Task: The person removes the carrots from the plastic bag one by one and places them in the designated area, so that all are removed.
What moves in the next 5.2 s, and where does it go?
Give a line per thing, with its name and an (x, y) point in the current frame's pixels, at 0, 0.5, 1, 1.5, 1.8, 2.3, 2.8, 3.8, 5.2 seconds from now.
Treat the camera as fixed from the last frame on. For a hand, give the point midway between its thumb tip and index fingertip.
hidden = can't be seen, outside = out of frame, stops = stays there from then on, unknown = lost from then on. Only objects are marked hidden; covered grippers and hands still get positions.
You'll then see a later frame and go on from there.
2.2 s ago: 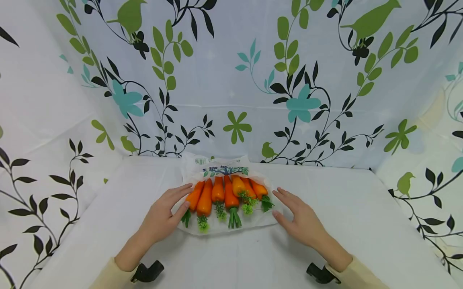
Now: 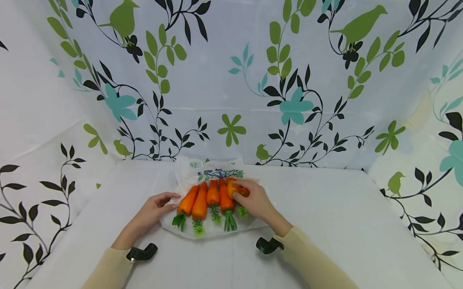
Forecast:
light orange carrot with feathery leaves: (233, 189) (233, 188) (233, 189) (233, 189) (234, 188) (237, 188) (244, 187) (287, 183) (287, 191)
right hand: (229, 188) (226, 191) (227, 190) (225, 190) (226, 189) (232, 190) (247, 190) (291, 185) (289, 197)

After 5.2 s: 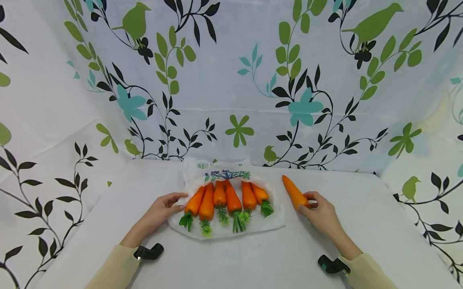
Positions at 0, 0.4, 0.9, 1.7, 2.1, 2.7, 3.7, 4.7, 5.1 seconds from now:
right hand: (297, 200) (297, 200) (297, 199) (294, 196) (285, 193) (259, 194) (241, 201) (236, 204) (236, 204)

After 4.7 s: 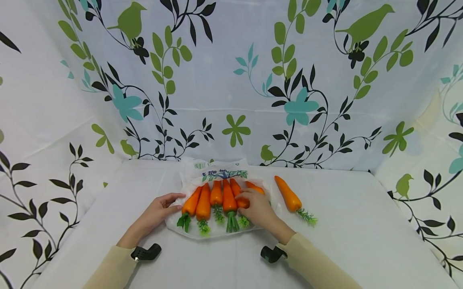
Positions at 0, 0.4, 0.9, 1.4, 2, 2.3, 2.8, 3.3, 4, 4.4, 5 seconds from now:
dark orange carrot with feathery leaves: (239, 194) (239, 194) (239, 194) (240, 195) (241, 196) (242, 197) (250, 196) (263, 192) (296, 186) (307, 191) (306, 195)
right hand: (233, 203) (233, 203) (234, 201) (235, 200) (238, 204) (240, 204) (248, 205) (263, 202) (293, 192) (303, 194) (304, 199)

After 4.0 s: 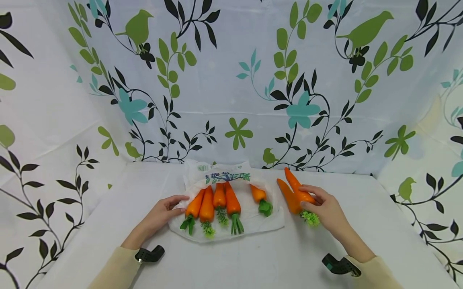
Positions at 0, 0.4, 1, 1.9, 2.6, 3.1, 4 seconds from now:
dark orange carrot with feathery leaves: (298, 188) (310, 193) (309, 197) stops
right hand: (295, 194) (306, 197) (306, 202) (307, 201) (307, 195) (288, 198) (256, 198)

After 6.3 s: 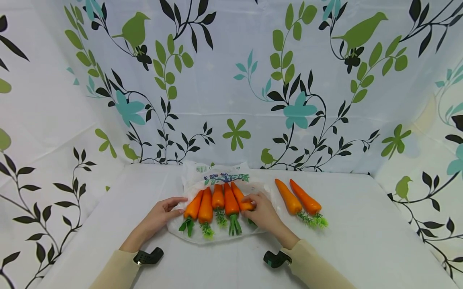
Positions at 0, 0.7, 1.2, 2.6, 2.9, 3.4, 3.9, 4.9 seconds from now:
orange carrot with dark green stalks: (242, 198) (241, 198) (242, 197) (254, 197) (262, 199) (278, 198) (302, 198) (323, 200)
right hand: (238, 207) (238, 206) (239, 201) (253, 200) (262, 202) (282, 204) (304, 202) (323, 205)

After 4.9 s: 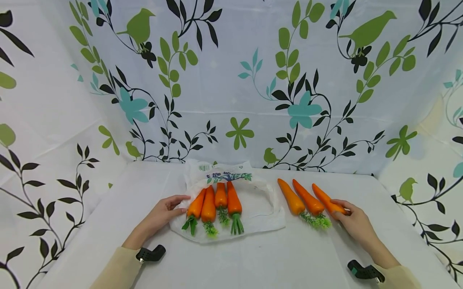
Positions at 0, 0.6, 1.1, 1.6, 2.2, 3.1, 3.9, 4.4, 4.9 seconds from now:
right hand: (327, 206) (325, 204) (327, 204) (329, 204) (330, 195) (283, 197) (252, 199) (237, 202) (227, 204)

